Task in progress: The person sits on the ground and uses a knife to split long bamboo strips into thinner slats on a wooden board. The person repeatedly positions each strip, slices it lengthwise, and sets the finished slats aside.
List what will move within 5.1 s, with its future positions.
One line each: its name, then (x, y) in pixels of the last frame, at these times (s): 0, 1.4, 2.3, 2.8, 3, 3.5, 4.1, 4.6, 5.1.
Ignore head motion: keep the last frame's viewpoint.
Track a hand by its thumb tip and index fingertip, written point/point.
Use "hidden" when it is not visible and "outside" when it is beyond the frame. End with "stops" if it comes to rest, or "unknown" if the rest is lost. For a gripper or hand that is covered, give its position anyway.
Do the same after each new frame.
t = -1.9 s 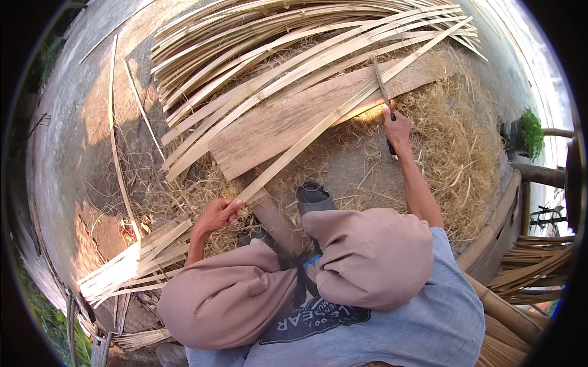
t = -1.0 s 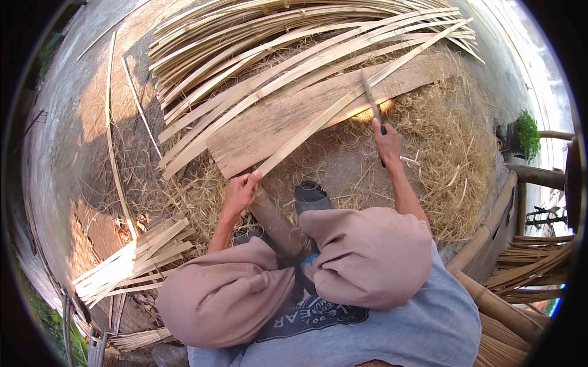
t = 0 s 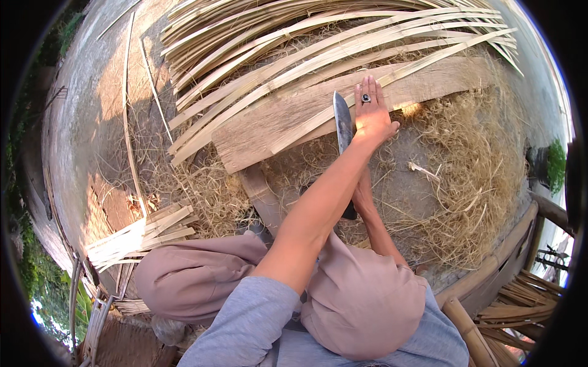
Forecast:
large knife with black handle: (345, 142) (292, 184) (304, 169) (296, 173) (302, 159) (330, 122) (288, 153) (306, 140) (323, 119)
long flat bamboo strip: (386, 80) (380, 81) (378, 80) (374, 80) (377, 76) (378, 74) (372, 79) stops
left hand: (397, 122)/(375, 82) (392, 128)/(368, 83) (395, 126)/(368, 81) (379, 98)/(366, 82) (366, 91)/(366, 87) (377, 84)/(370, 84) (369, 87)/(365, 85) (371, 88)/(366, 86) (375, 86)/(368, 83)
right hand: (340, 167)/(340, 165) (307, 203)/(310, 188) (315, 192)/(320, 182) (310, 205)/(312, 198) (322, 197)/(321, 194) (330, 159)/(329, 158) (297, 183)/(300, 173) (300, 183)/(304, 170) (323, 164)/(326, 163)

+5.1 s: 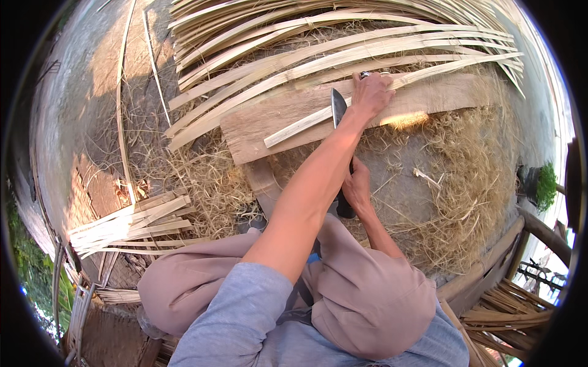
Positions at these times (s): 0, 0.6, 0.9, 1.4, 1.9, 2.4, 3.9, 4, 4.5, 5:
large knife with black handle: (340, 115) (327, 128) (334, 121) (277, 176) (412, 120) (323, 164) (370, 143) (428, 129) (393, 116) (376, 115)
long flat bamboo strip: (395, 84) (398, 82) (397, 84) (398, 87) (417, 81) (410, 101) (396, 111) (398, 112) (377, 107) (373, 106)
left hand: (396, 90)/(389, 86) (398, 91)/(394, 87) (395, 91)/(392, 84) (395, 99)/(392, 85) (294, 140)/(280, 128) (295, 161)/(284, 164) (262, 177)/(266, 164) (259, 178)/(263, 165) (243, 195)/(233, 175) (238, 182)/(226, 199)
right hand: (335, 161)/(337, 160) (311, 183)/(312, 181) (326, 163)/(327, 161) (311, 200)/(317, 204) (408, 148)/(414, 142) (345, 175)/(361, 183) (376, 164)/(387, 173) (411, 140)/(413, 158) (391, 129)/(395, 148) (379, 136)/(387, 151)

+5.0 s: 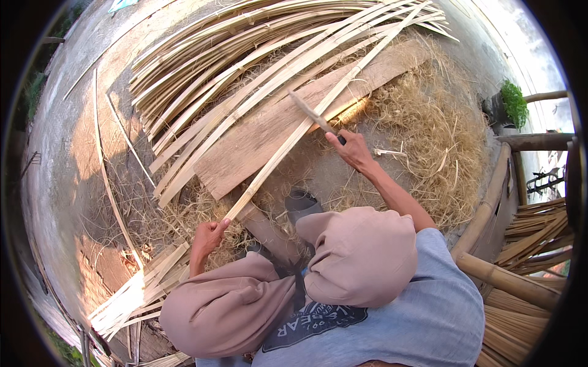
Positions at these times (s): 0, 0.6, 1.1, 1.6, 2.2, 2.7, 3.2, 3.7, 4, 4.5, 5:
large knife with black handle: (319, 120) (274, 173) (320, 131) (361, 102) (326, 131) (376, 99) (291, 156) (355, 104) (355, 96) (278, 177) (301, 146)
long flat bamboo strip: (314, 115) (306, 120) (305, 126) (298, 130) (300, 135) (290, 144) (288, 143) (291, 148) (278, 155) (276, 156) (282, 150)
left hand: (226, 220)/(221, 238) (241, 204)/(238, 216) (235, 218)/(232, 227) (221, 234)/(216, 242) (248, 201)/(245, 190) (208, 247)/(200, 232) (251, 200)/(244, 207) (249, 202)/(242, 212) (219, 243)/(216, 250) (249, 202)/(243, 191) (241, 207)/(238, 197)
right hand: (328, 136)/(342, 146) (294, 180)/(313, 185) (330, 146)/(347, 154) (359, 109)/(369, 128) (333, 148)/(347, 158) (370, 107)/(378, 126) (306, 170)/(324, 175) (356, 116)/(364, 133) (357, 107)/(368, 121) (294, 191)/(313, 190) (317, 161)/(336, 166)

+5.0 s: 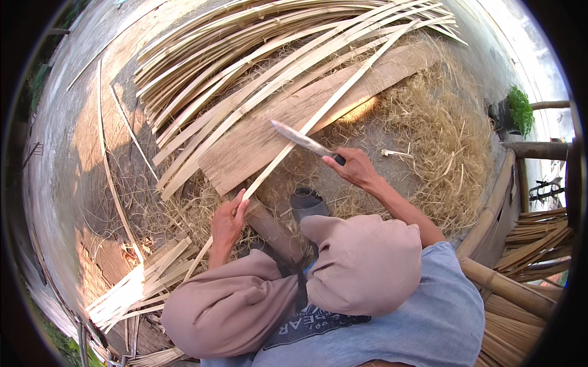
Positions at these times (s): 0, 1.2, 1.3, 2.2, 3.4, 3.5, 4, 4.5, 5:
large knife with black handle: (309, 144) (329, 115) (377, 91) (342, 116) (369, 99) (361, 101) (362, 98) (353, 112) (354, 103)
long flat bamboo strip: (289, 147) (280, 154) (283, 155) (285, 153) (283, 155) (282, 154) (260, 172) (267, 169) (247, 184)
left hand: (246, 203)/(243, 192) (241, 198)/(241, 212) (244, 200)/(242, 215) (231, 215)/(233, 236) (236, 212)/(234, 204) (235, 214)/(233, 205) (199, 253)/(190, 241) (226, 213)/(224, 235) (199, 243)/(199, 258)
right hand: (325, 159)/(343, 165) (338, 131)/(352, 140) (374, 97)/(378, 115) (347, 130)/(357, 143) (359, 113)/(368, 131) (354, 116)/(365, 132) (366, 103)/(375, 120) (351, 125)/(363, 140) (356, 115)/(366, 131)

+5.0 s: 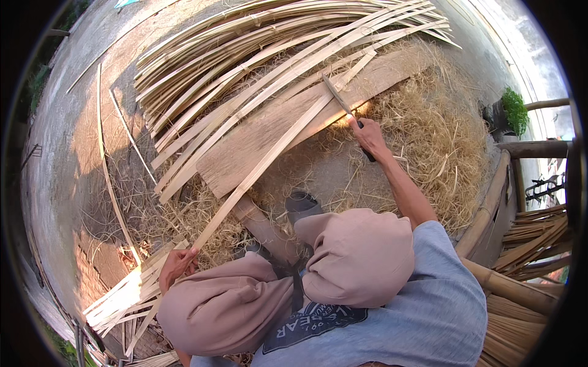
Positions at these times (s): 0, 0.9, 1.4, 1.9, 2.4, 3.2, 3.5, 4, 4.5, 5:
large knife with black handle: (345, 107) (342, 106) (339, 109) (364, 100) (314, 123) (286, 159) (324, 129) (385, 85) (356, 105) (381, 82)
long flat bamboo strip: (243, 188) (238, 197) (236, 200) (238, 195) (239, 193) (258, 186) (252, 191) (240, 196) (237, 194) (237, 192)
left hand: (196, 246)/(197, 262) (195, 250)/(190, 268) (191, 254)/(185, 272) (191, 255)/(185, 273) (220, 221)/(217, 232) (249, 202)/(242, 187) (248, 201)/(245, 188) (215, 227)/(215, 215) (209, 226)/(211, 224) (218, 225)/(213, 218)
right hand: (347, 119)/(358, 134) (357, 114)/(368, 130) (355, 107)/(368, 120) (361, 106)/(372, 120) (319, 135)/(334, 146) (303, 172)/(319, 176) (328, 152)/(342, 160) (380, 100)/(388, 119) (347, 119)/(358, 133) (377, 92)/(384, 112)

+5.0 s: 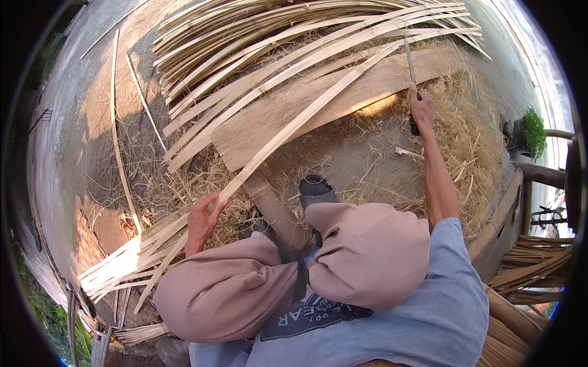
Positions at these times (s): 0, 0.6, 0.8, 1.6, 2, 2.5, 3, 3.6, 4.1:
large knife with black handle: (413, 78) (274, 175) (306, 132) (340, 100) (317, 119) (352, 92) (296, 158) (300, 147) (387, 100)
long flat bamboo strip: (250, 168) (263, 160) (264, 163) (250, 174) (238, 180) (227, 198) (253, 175) (249, 176) (243, 186)
left hand: (226, 200)/(221, 192) (252, 179)/(243, 186) (259, 173)/(250, 180) (218, 213)/(212, 222) (204, 228)/(200, 239) (194, 258)/(190, 259) (254, 172)/(252, 187) (251, 176)/(245, 190) (238, 191)/(236, 204)
right hand: (408, 87)/(411, 108) (294, 185)/(314, 180) (312, 159)/(327, 164) (353, 115)/(364, 127) (341, 127)/(356, 132) (356, 112)/(369, 120) (323, 153)/(339, 157) (325, 155)/(341, 156) (372, 111)/(380, 127)

